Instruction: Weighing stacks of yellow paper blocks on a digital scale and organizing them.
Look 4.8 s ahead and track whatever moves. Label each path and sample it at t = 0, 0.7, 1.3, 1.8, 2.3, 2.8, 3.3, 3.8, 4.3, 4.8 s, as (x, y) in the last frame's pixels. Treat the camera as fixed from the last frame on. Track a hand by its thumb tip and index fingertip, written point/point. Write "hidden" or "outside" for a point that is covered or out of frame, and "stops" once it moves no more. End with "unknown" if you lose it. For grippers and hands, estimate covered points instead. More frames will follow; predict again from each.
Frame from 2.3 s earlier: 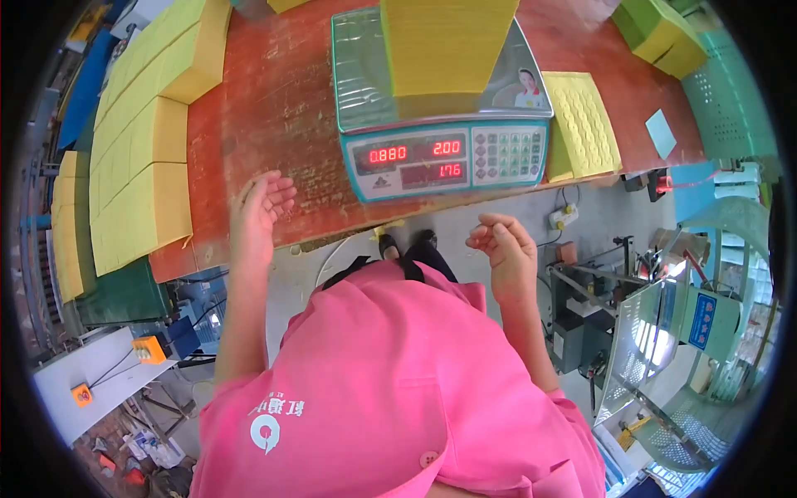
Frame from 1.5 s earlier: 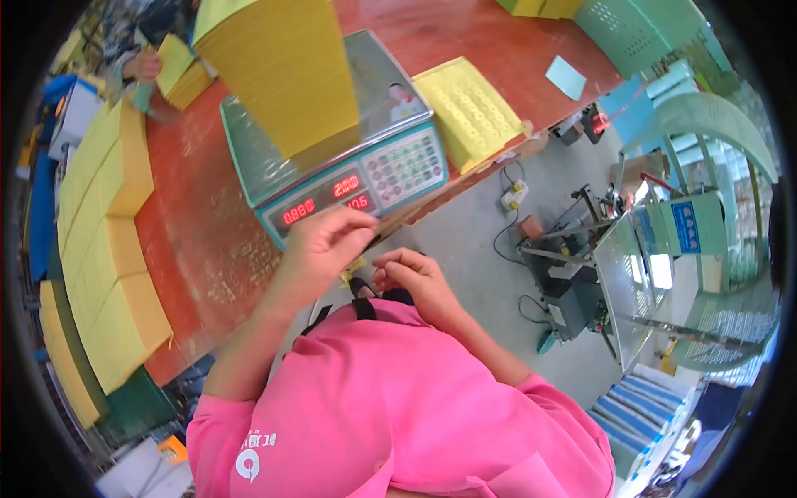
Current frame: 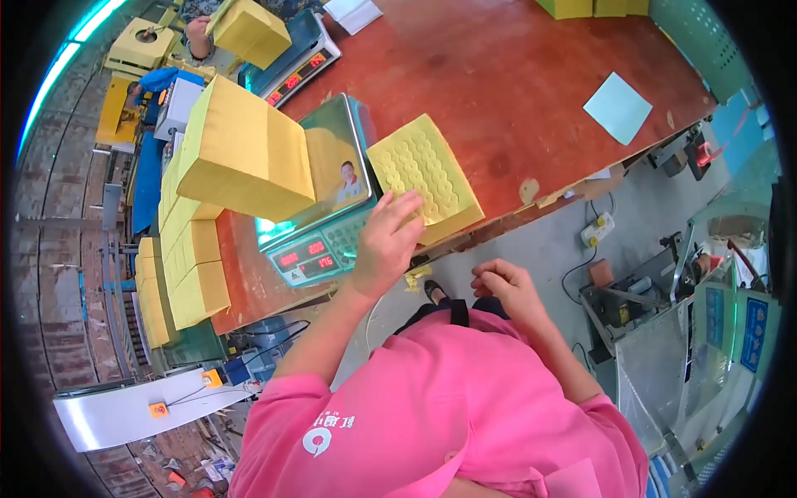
thin bundle of yellow sheets: hidden hidden hidden (195, 200) (200, 194) (253, 277) (254, 297) (161, 173) (209, 118) (213, 120)
left hand: (418, 231)/(419, 223) (434, 234)/(433, 230) (270, 260)/(266, 254) (207, 211)/(200, 201) (200, 204)/(200, 199) (247, 304)/(246, 293) (242, 309)/(249, 300) (143, 199)/(155, 186) (188, 131)/(195, 143) (188, 134)/(195, 150)
right hand: (485, 275)/(476, 275) (486, 271)/(476, 271) (439, 283)/(434, 283) (351, 306)/(352, 303) (317, 309)/(322, 308) (255, 288)/(263, 292) (261, 304)/(264, 298) (158, 187)/(161, 153) (204, 112)/(217, 80) (219, 107)/(223, 85)

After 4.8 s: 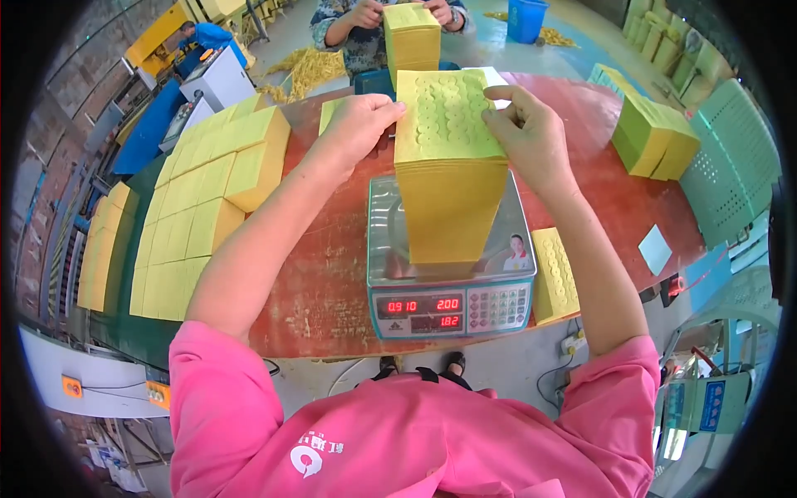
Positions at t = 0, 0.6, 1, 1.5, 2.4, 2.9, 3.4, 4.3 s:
tall yellow paper stack: (450, 187) (450, 187) (450, 187) (450, 187) (460, 222) (591, 153) (609, 133) (623, 134)
left hand: (404, 105)/(398, 127) (274, 208)/(283, 228) (246, 301)/(256, 313) (267, 214)/(294, 222) (433, 156)/(447, 180) (561, 116)/(565, 124) (605, 107)/(601, 121) (509, 123)/(496, 115)
right hand: (490, 118)/(492, 100) (558, 187)/(548, 178) (552, 212)/(539, 206) (522, 192)/(511, 184) (479, 304)/(457, 297) (612, 198)/(595, 200) (625, 162)/(613, 164) (620, 182)/(610, 165)

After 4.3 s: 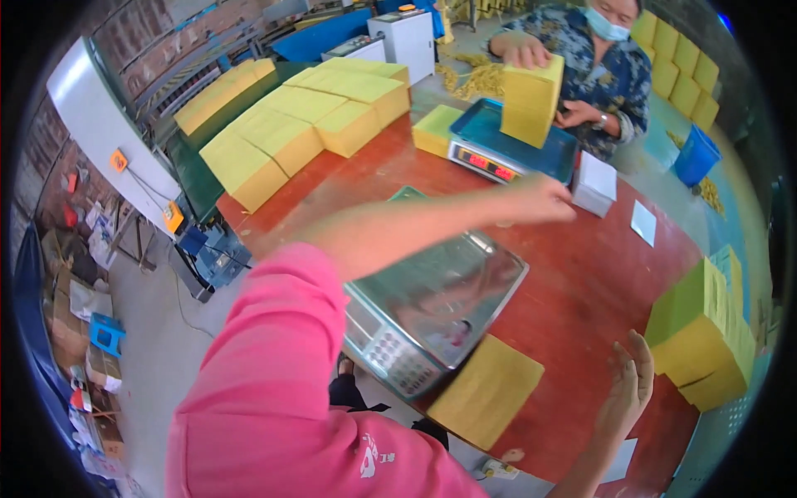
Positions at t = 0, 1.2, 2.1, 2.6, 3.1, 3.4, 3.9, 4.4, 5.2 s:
yellow paper block: (349, 127) (326, 166) (332, 205) (332, 205) (332, 205) (332, 205) (332, 205) (333, 206) (271, 250)
yellow paper block: (384, 100) (384, 100) (388, 117) (315, 181) (257, 262) (245, 270) (459, 242) (440, 251) (436, 267)
left hand: (563, 215)/(562, 202) (341, 188)/(344, 160) (403, 104)/(407, 93) (322, 169)/(331, 152) (251, 247)/(260, 223) (229, 241)/(248, 228) (430, 234)/(460, 240) (342, 222)/(342, 171) (250, 264)/(267, 263)
right hand: (630, 363)/(637, 337) (287, 270)/(287, 260) (294, 296)/(300, 284) (287, 277)/(290, 270) (269, 287)/(264, 280) (239, 312)/(258, 289) (427, 286)/(465, 232) (432, 291)/(446, 240) (276, 266)/(305, 252)

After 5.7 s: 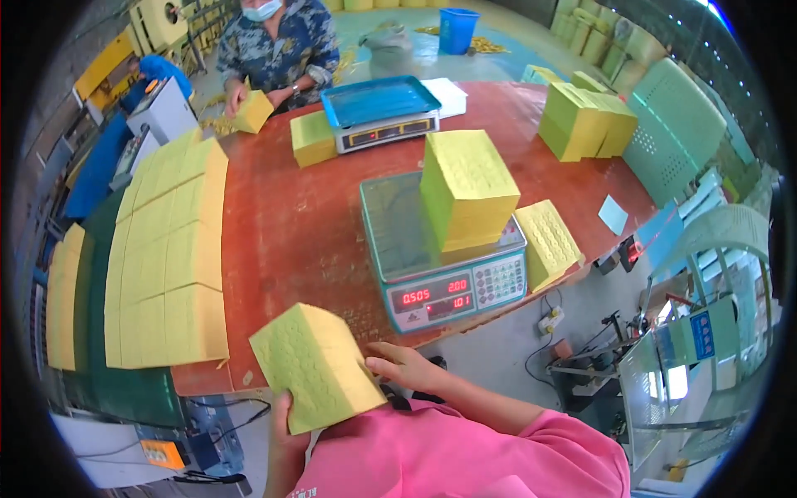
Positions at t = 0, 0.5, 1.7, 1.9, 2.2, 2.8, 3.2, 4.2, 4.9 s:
yellow paper block: (316, 369) (483, 125) (458, 138) (467, 164) stops
yellow paper block: (467, 189) (467, 189) (454, 201) stops
thin bundle of yellow sheets: hidden hidden hidden hidden hidden hidden hidden (453, 93) (587, 211)
left hand: (287, 390)/(299, 372) (444, 95)/(447, 115) (405, 127)/(422, 131) (383, 147)/(388, 146) (293, 275)/(323, 263) (323, 271)/(356, 264) (360, 228)/(365, 217) (463, 127)/(465, 116) (450, 264)/(447, 230)
right hand: (368, 359)/(367, 342) (511, 129)/(494, 135) (482, 129)/(453, 137) (508, 145)/(484, 146) (553, 269)/(522, 257) (544, 301)/(519, 294) (544, 271)/(520, 268) (525, 259)/(503, 263) (596, 218)/(592, 207)

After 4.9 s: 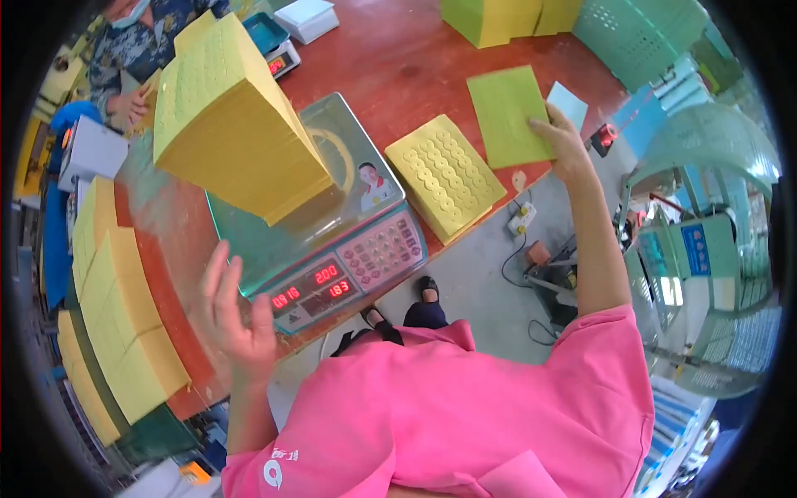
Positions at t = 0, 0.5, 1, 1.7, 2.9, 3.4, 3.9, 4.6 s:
yellow paper block: (218, 112) (218, 112) (218, 112) (250, 166) outside outside stops
yellow paper block: (276, 177) (276, 177) (276, 177) (333, 196) (434, 45) (443, 29) stops
thin bundle of yellow sheets: (511, 117) (486, 140) stops
yellow paper block: (147, 371) (147, 371) (147, 371) (147, 371) (147, 371) (147, 371) (149, 365) (175, 353)
yellow paper block: (124, 305) (124, 305) (124, 305) (124, 305) (124, 305) (124, 305) (124, 305) (143, 290)
left hand: (262, 296)/(239, 260) (258, 347)/(229, 330) (146, 289)/(161, 258) (195, 157)/(236, 156) outside outside (147, 359)/(137, 359) (174, 354)/(147, 356)
right hand: (528, 123)/(521, 106) (512, 132)/(510, 115) (416, 121)/(403, 109) (379, 235)/(366, 223) (462, 36)/(455, 39) (508, 85)/(490, 75) (245, 344)/(234, 342) (140, 320)/(128, 303)

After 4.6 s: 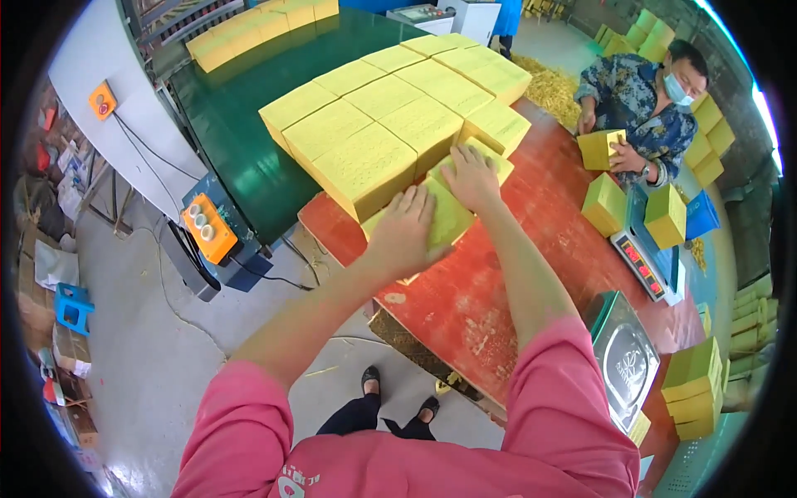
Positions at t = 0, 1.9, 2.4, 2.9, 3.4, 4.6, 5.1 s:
yellow paper block: (417, 227) (632, 359) (635, 359) (635, 359) (635, 359) (615, 370) (628, 352)
yellow paper block: (473, 172) (568, 301) (513, 298) (449, 353) (622, 367) (674, 331) (682, 312)
left hand: (448, 249)/(431, 195) (580, 341)/(592, 302) (476, 295)/(502, 267) (418, 357)/(427, 341) (588, 366)/(597, 340) (677, 303)/(665, 304) (667, 280)/(662, 288)
right hand: (445, 170)/(458, 148) (638, 385)/(663, 358) (534, 295)/(536, 283) (469, 380)/(484, 365) (630, 412)/(628, 379) (677, 367)/(668, 350) (689, 350)/(676, 334)

